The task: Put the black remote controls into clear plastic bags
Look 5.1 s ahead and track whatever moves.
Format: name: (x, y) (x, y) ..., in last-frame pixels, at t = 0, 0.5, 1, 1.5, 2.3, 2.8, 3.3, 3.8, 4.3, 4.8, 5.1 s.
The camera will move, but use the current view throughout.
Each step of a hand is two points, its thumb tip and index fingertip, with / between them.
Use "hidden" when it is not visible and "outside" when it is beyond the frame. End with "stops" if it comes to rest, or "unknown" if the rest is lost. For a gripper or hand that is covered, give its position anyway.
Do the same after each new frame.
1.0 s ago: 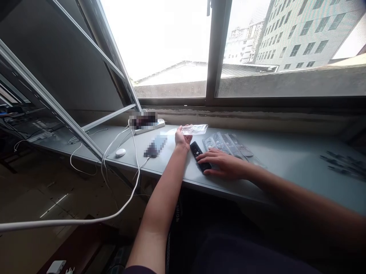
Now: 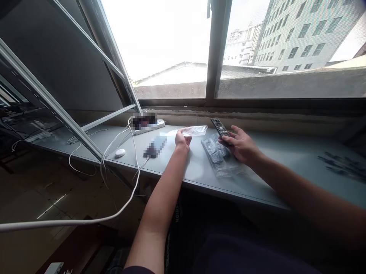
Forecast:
black remote control: (222, 132) (225, 131) (228, 128) (227, 132) (229, 141) (226, 140) (229, 137) (229, 136) (225, 136) (227, 134) (226, 139)
right hand: (222, 138)/(229, 127) (225, 136)/(224, 132) (230, 127)/(221, 128) (231, 126)/(225, 130) (229, 132)/(221, 129) (230, 131)/(220, 132) (228, 131)/(219, 132) stops

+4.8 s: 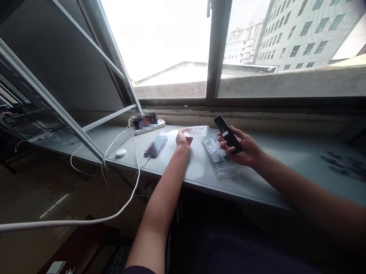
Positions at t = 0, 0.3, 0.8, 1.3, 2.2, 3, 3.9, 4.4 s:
black remote control: (228, 134) (226, 139) (229, 136) (225, 136) (229, 131) (222, 133) (215, 136) (216, 136)
clear plastic bag: (193, 132) (193, 132) (192, 132) (193, 132) (193, 132) (186, 126) (186, 124) (192, 123)
left hand: (183, 129)/(186, 129) (183, 129)/(187, 129) (183, 129)/(187, 129) (183, 129)/(187, 130) (184, 128)/(187, 129) (186, 121)/(185, 119) (202, 123)/(200, 123) (202, 123)/(198, 123)
right hand: (229, 129)/(221, 131) (227, 131)/(221, 132) (229, 133)/(222, 130) (231, 131)/(221, 131) (222, 138)/(225, 131) (221, 133)/(220, 131) (216, 138)/(216, 136) (217, 138)/(218, 136)

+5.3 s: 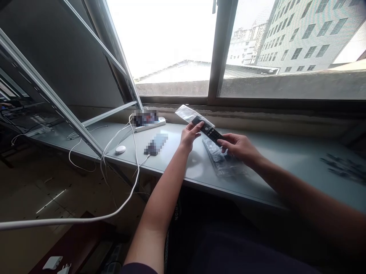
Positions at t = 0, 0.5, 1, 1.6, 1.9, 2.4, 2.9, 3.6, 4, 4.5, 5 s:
clear plastic bag: (195, 119) (203, 121) (201, 123) (204, 123) (205, 124) (203, 125) (206, 126) (210, 128) (212, 129) (212, 134) (212, 134)
left hand: (204, 122)/(201, 123) (216, 133)/(213, 131) (203, 122)/(203, 123) (212, 128)/(209, 127) (215, 132)/(213, 129) (202, 122)/(200, 123) (205, 124)/(204, 125) (216, 133)/(216, 133) (221, 139)/(221, 136) (209, 128)/(208, 130) (209, 129)/(208, 130)

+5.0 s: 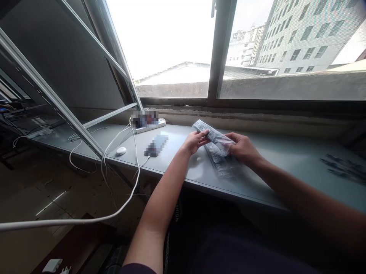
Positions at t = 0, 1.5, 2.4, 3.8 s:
black remote control: (209, 133) (210, 132) (213, 134) (205, 145)
clear plastic bag: (212, 135) (211, 133) (214, 135) (206, 148)
left hand: (209, 130)/(208, 131) (213, 130)/(211, 131) (208, 126)/(211, 131) (198, 132)/(196, 128)
right hand: (220, 143)/(219, 140) (214, 143)/(215, 133) (221, 137)/(221, 123) (211, 160)/(204, 154)

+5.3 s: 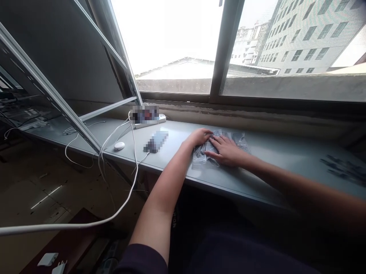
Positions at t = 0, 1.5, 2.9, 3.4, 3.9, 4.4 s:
black remote control: (241, 142) (247, 135) (219, 143) (224, 147) (223, 146) (221, 144)
clear plastic bag: (242, 145) (250, 139) (219, 142) (223, 146) (220, 139) (216, 137)
left hand: (210, 135)/(214, 134) (207, 123)/(209, 129) (209, 115)/(207, 129) (218, 122)/(215, 134) (219, 123)/(215, 135) (211, 119)/(210, 129)
right hand: (204, 153)/(207, 138) (239, 131)/(243, 134) (212, 144)/(215, 147) (214, 141)/(216, 145) stops

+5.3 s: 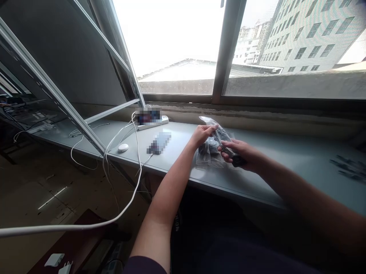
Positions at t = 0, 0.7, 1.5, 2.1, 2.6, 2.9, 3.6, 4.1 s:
black remote control: (228, 147) (230, 147) (232, 152) (236, 144) (233, 149) (232, 151) (234, 148) (238, 148)
clear plastic bag: (219, 134) (216, 129) (210, 125) (206, 123) (202, 125) (200, 130) (205, 125) (201, 137)
left hand: (220, 124)/(217, 134) (220, 124)/(216, 134) (218, 123)/(215, 133) (219, 123)/(222, 127) (191, 113)/(195, 114) (179, 117)/(182, 117) (198, 126)/(196, 121) (202, 121)/(201, 113)
right hand: (219, 143)/(221, 144) (220, 141)/(221, 143) (220, 142)/(217, 144) (225, 134)/(220, 130) (221, 139)/(214, 138) (219, 143)/(212, 140) (223, 139)/(218, 138) (227, 136)/(219, 136)

